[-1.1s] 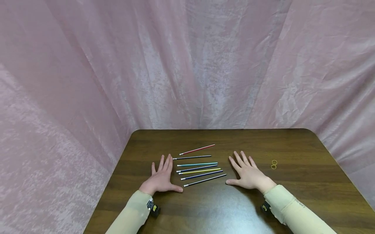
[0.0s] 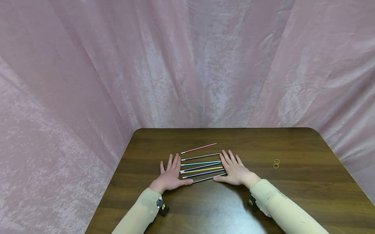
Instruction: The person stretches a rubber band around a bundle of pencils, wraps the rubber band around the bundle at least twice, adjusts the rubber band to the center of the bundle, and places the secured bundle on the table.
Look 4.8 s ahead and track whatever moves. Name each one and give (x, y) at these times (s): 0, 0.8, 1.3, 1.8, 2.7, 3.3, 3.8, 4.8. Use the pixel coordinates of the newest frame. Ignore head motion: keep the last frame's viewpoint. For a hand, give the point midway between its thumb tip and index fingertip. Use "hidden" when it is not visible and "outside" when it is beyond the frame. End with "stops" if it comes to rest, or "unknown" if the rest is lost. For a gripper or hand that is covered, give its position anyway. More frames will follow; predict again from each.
bundle of colored pencils: (202, 166) (201, 165) (202, 160) stops
right hand: (215, 165) (217, 159) (216, 154) (213, 149) (212, 151) (203, 156) (206, 158) (207, 161)

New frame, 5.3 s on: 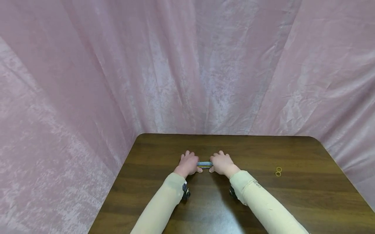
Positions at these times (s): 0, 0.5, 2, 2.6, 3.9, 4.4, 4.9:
bundle of colored pencils: (205, 164) (205, 166) (209, 159) stops
left hand: (198, 168) (198, 169) (199, 158) (202, 162) (202, 160) stops
right hand: (209, 167) (209, 167) (216, 158) (219, 158) (225, 159) (227, 158) (224, 160)

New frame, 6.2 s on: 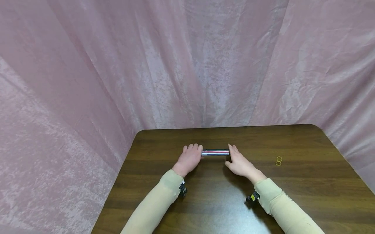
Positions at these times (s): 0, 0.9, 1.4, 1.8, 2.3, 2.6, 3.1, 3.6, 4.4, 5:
bundle of colored pencils: (209, 153) (209, 155) (205, 155) (206, 155) (207, 156) (207, 156) (210, 156) (213, 156) (215, 156) (216, 157)
yellow rubber band: (279, 161) (279, 161) (279, 161) (279, 161) (278, 161) (278, 161) (276, 156) (264, 153) (242, 155) (237, 157)
left hand: (200, 154) (201, 155) (197, 156) (197, 157) (199, 157) (199, 157) (201, 157) (204, 158) stops
right hand: (224, 152) (225, 154) (250, 149) (278, 152) (278, 158) (278, 158) (276, 154) (264, 150) (242, 152) (235, 152)

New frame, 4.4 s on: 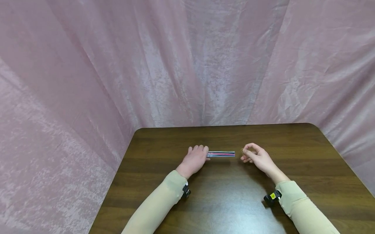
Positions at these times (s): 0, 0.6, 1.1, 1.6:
yellow rubber band: (241, 153) (236, 155) (235, 155) (231, 155)
right hand: (241, 150) (234, 150) (233, 150) (231, 151)

